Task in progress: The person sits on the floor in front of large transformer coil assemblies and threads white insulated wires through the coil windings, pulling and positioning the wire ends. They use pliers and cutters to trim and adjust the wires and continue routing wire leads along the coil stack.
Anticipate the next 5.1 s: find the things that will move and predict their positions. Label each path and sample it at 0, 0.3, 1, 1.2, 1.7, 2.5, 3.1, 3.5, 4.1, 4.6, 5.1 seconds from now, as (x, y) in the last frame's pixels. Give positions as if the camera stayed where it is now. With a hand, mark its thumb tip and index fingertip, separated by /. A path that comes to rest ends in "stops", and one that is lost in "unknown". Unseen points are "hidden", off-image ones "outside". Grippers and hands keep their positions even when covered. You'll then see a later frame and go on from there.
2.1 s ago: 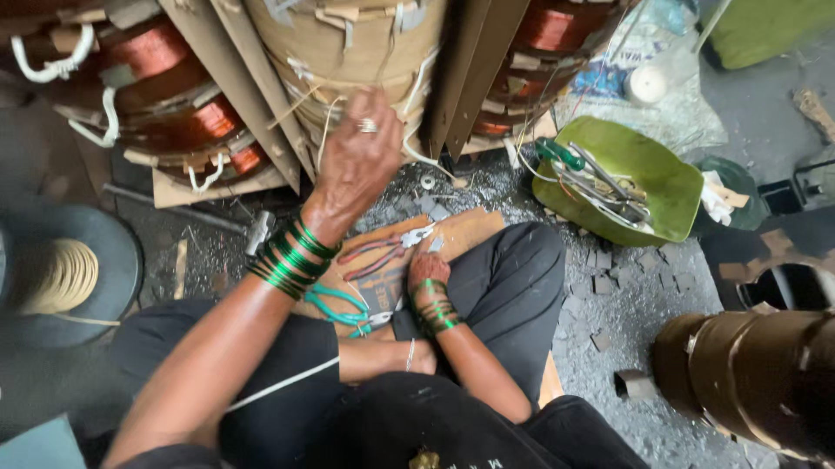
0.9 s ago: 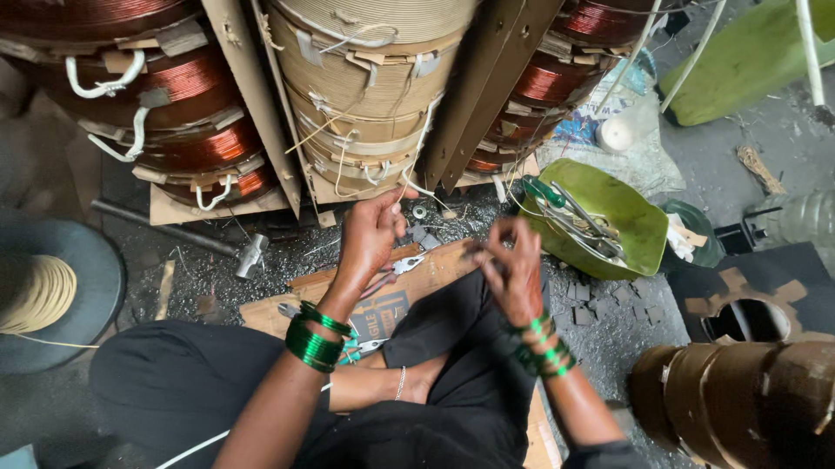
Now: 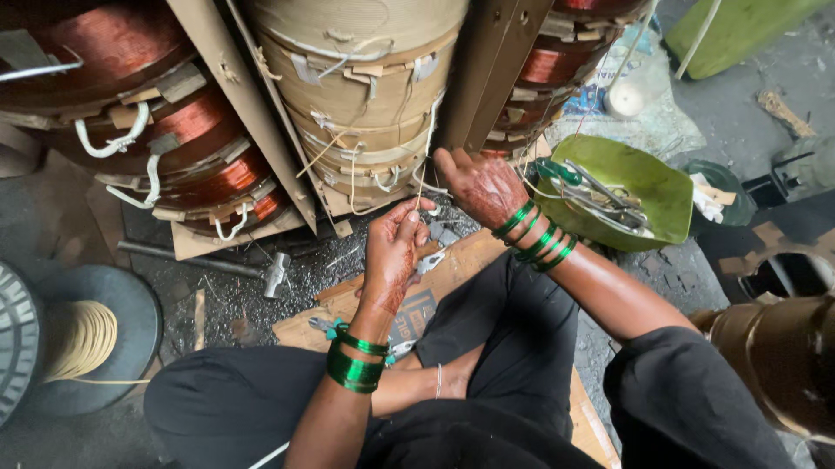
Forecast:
flat steel knife blade: (437, 190) (445, 191) (464, 192) (426, 158) (408, 168) (384, 181) (432, 300) (409, 285) (403, 306) stops
thin coil lead wire with long white sleeve: (421, 180) (415, 180) (415, 198) (415, 198) (415, 198) (415, 198) (415, 198) (415, 198) (424, 167) (430, 153) (429, 159)
thin coil lead wire with short white sleeve: (354, 180) (354, 180) (354, 180) (356, 175) (371, 216) (374, 222) (370, 224) (369, 224) (370, 241) (388, 243) (407, 245)
left hand: (418, 214)/(433, 208) (410, 224)/(423, 228) (324, 190)/(345, 188) (359, 188)/(376, 179) (376, 252)/(393, 246) (384, 269)/(400, 278) (380, 311)/(390, 299) (380, 262)/(395, 275) (328, 221)/(337, 203) (388, 160)/(393, 150) (393, 227)/(393, 227)
right hand: (456, 172)/(451, 162) (463, 173)/(466, 176) (470, 205)/(476, 211) (430, 170)/(423, 176) (400, 185)/(385, 174) (416, 210)/(413, 206) (471, 294)/(461, 287) (419, 319)/(416, 309) (425, 159)/(420, 152) (403, 161)/(401, 153) (435, 180)/(423, 183)

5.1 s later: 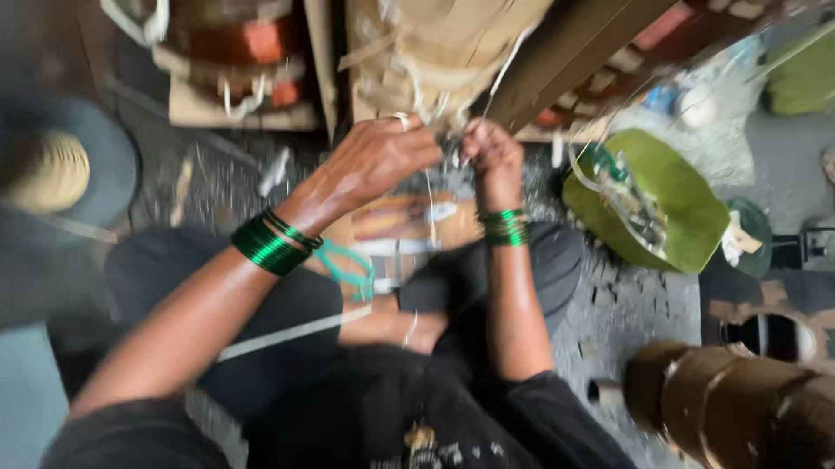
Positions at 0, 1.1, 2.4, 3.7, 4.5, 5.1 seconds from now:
teal-handled wire cutters: (342, 262) (366, 244) (391, 283) (388, 268) stops
long white insulating sleeve: (294, 334) (310, 277) (314, 334) (335, 299) stops
short white sleeve piece: hidden hidden (366, 228) (427, 257) (434, 268) (421, 270)
thin coil lead wire with long white sleeve: (491, 102) (466, 116) stops
thin coil lead wire with short white sleeve: (428, 189) (401, 167) (401, 167) (401, 167) (405, 149) (410, 155)
left hand: (419, 164)/(420, 164) (315, 278)/(319, 269) (355, 289)/(372, 253) (369, 130)/(378, 129) (403, 102)/(412, 117) (409, 109)/(414, 116)
right hand: (480, 128)/(465, 127) (370, 255)/(372, 250) (395, 297)/(397, 282) (429, 221)/(430, 203) (426, 226)/(420, 234) (414, 243)/(412, 234)

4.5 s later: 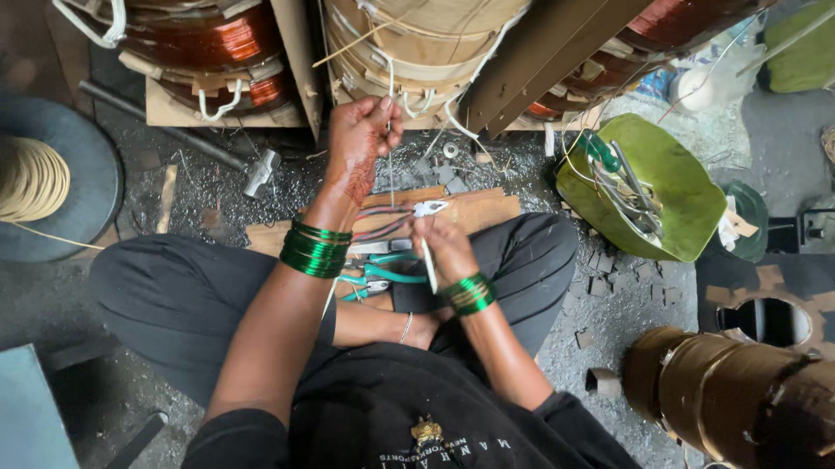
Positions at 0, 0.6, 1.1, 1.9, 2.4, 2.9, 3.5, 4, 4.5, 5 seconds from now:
short white sleeve piece: (429, 264) (416, 268) (409, 236) (406, 202) (399, 151) (404, 146) (403, 126) (407, 118) (402, 115) hidden
thin coil lead wire with long white sleeve: (459, 99) (459, 99) (459, 99) (459, 99) (459, 99) (459, 99) (459, 99) (459, 99) (459, 99) (486, 105)
thin coil lead wire with short white sleeve: (390, 150) (395, 157) (389, 161) (395, 143) (395, 93) (400, 91) (399, 82) (426, 164) (425, 171) (426, 162)
left hand: (390, 97)/(399, 112) (395, 105)/(401, 112) (392, 104)/(401, 114) (396, 105)/(399, 111) (395, 110)/(400, 108) (405, 98)/(394, 106) (407, 87)/(396, 85) (407, 82)/(401, 80) (399, 91)/(397, 85) (393, 119)/(411, 106)
right hand: (419, 222)/(413, 231) (408, 241)/(405, 231) (399, 219)/(401, 206) (405, 185)/(413, 175) (398, 118)/(417, 121) (401, 134)/(394, 131) (407, 149)/(403, 140) (423, 140)/(410, 146) (420, 141)/(407, 146) (480, 102)/(469, 91)

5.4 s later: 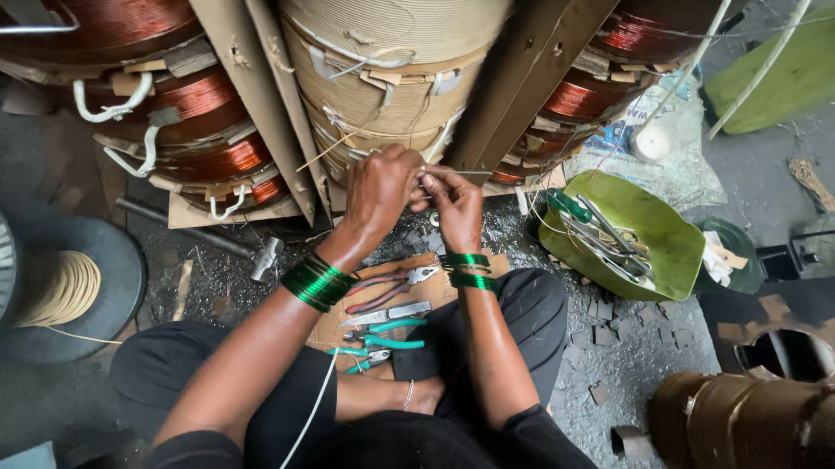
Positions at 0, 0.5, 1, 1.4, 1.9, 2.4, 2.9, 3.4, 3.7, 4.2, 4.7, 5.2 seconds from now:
thin coil lead wire with long white sleeve: (450, 172) (439, 166) (423, 167) (427, 162) (412, 164) (417, 174) (420, 161) (419, 158) (420, 161) (411, 166) (414, 174) (416, 162)
left hand: (416, 170)/(418, 162) (424, 158)/(428, 152) (416, 156)/(430, 150) (422, 153)/(433, 151) (428, 153)/(436, 145) (424, 151)/(438, 144) (426, 149)/(435, 142) stops
right hand: (427, 177)/(418, 169) (434, 167)/(418, 170) (425, 166)/(432, 167) (447, 155)/(431, 167) (423, 157)/(438, 160) (446, 170)/(449, 169) (449, 161)/(430, 170) (445, 145)/(442, 152) (462, 147)/(442, 163) (433, 156)/(440, 158) (448, 176)/(467, 175) (445, 151)/(434, 161)

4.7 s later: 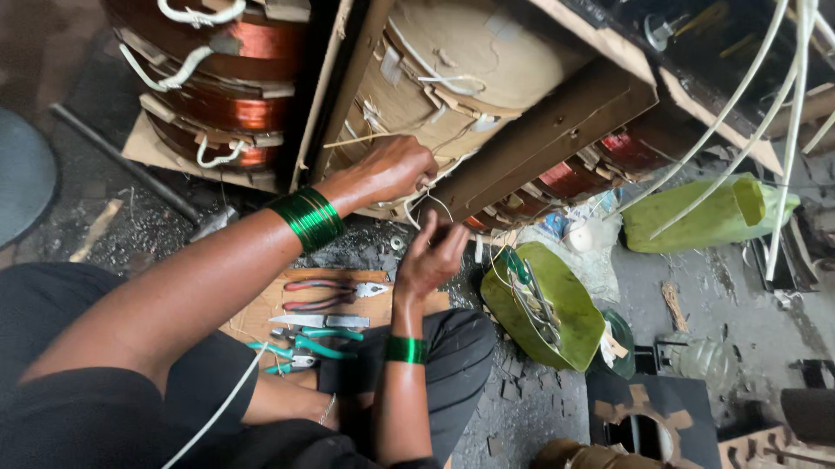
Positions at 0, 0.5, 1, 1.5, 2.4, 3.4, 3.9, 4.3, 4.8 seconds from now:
flat steel knife blade: (321, 320) (321, 320) (321, 320) (321, 320) (321, 320) (321, 320) (321, 320) (329, 335) (358, 324)
teal-handled wire cutters: (312, 340) (312, 340) (312, 340) (312, 340) (381, 232) (314, 319) (308, 335) (317, 341) (317, 341)
thin coil lead wire with long white sleeve: (428, 194) (427, 183) (431, 187) (426, 192) (416, 203) (436, 174) (433, 177) (431, 179) (428, 183)
left hand: (421, 179)/(431, 175) (421, 180)/(428, 175) (426, 186)/(441, 162) (418, 190)/(423, 178) (415, 192)/(410, 183) (409, 191)/(412, 183) (421, 192)/(416, 183) unknown
right hand: (432, 209)/(446, 214) (430, 188)/(416, 193) (418, 196)/(430, 203) (368, 258)/(362, 266) (355, 226)/(356, 211) (298, 336)/(309, 322) (294, 348)/(305, 317) (348, 326)/(341, 318) (389, 331)/(382, 316)

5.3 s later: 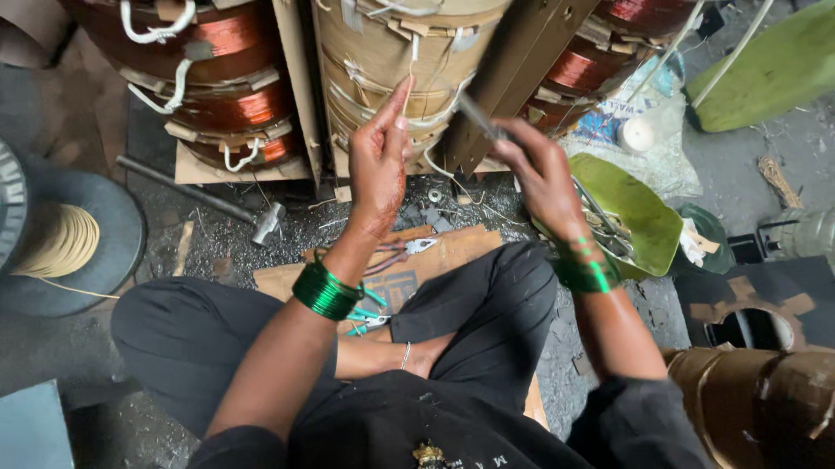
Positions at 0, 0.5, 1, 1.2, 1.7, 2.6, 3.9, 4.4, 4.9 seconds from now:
flat steel knife blade: (480, 120) hidden hidden hidden hidden hidden (429, 280) (419, 255) (419, 255)
teal-handled wire cutters: (369, 300) (369, 300) (369, 300) (369, 300) (369, 300) (369, 300) (369, 300) (333, 293) (359, 294)
long white insulating sleeve: (307, 380) (307, 380) (307, 380) (307, 380) (307, 380) (307, 380) (307, 380) (330, 347) (307, 334)
paper-covered coil lead wire: (411, 78) (413, 90) (413, 92) (412, 93) (402, 109) (395, 122) hidden hidden hidden
thin brown coil lead wire: (442, 63) hidden hidden hidden hidden (455, 90) hidden hidden hidden
left hand: (403, 121)/(403, 83) (403, 126)/(417, 109) (411, 124)/(426, 121) (410, 125)/(426, 126) (388, 170)/(403, 177) (454, 113)/(453, 143) (442, 164)/(436, 188) (328, 377)/(318, 350) (321, 307)/(327, 282)
right hand: (497, 146)/(495, 130) (442, 81)/(437, 59) (460, 85)/(453, 70) (467, 96)/(459, 74) (460, 112)/(442, 88) (474, 84)/(475, 70) (454, 296)/(446, 286) (363, 306)/(360, 281) (372, 303)/(363, 304)

